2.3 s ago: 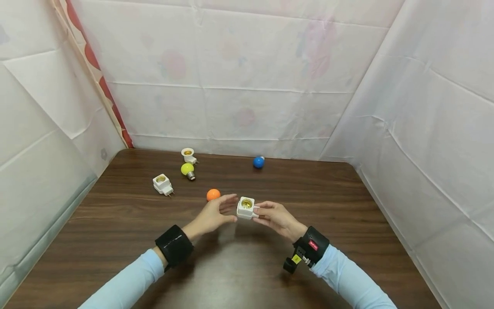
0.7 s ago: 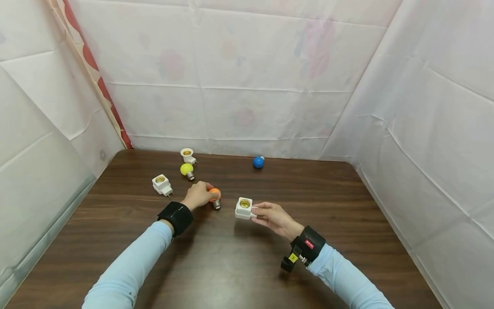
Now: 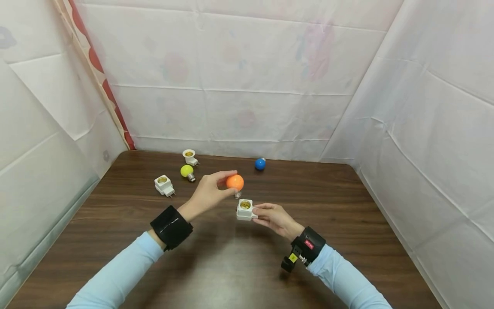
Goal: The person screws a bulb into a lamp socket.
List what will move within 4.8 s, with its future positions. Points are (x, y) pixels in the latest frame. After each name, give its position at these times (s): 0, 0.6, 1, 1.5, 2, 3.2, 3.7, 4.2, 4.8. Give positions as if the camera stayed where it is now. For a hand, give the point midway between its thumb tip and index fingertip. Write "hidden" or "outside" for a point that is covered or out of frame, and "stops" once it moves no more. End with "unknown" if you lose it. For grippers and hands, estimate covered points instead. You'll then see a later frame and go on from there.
orange light bulb: (235, 183) (244, 194) (244, 196) (244, 196) (244, 193) (244, 189) stops
left hand: (230, 182) (240, 195) (240, 197) (240, 196) (238, 192) (238, 185) stops
right hand: (247, 210) (246, 209) (246, 208) (246, 208) (246, 206) (246, 200) stops

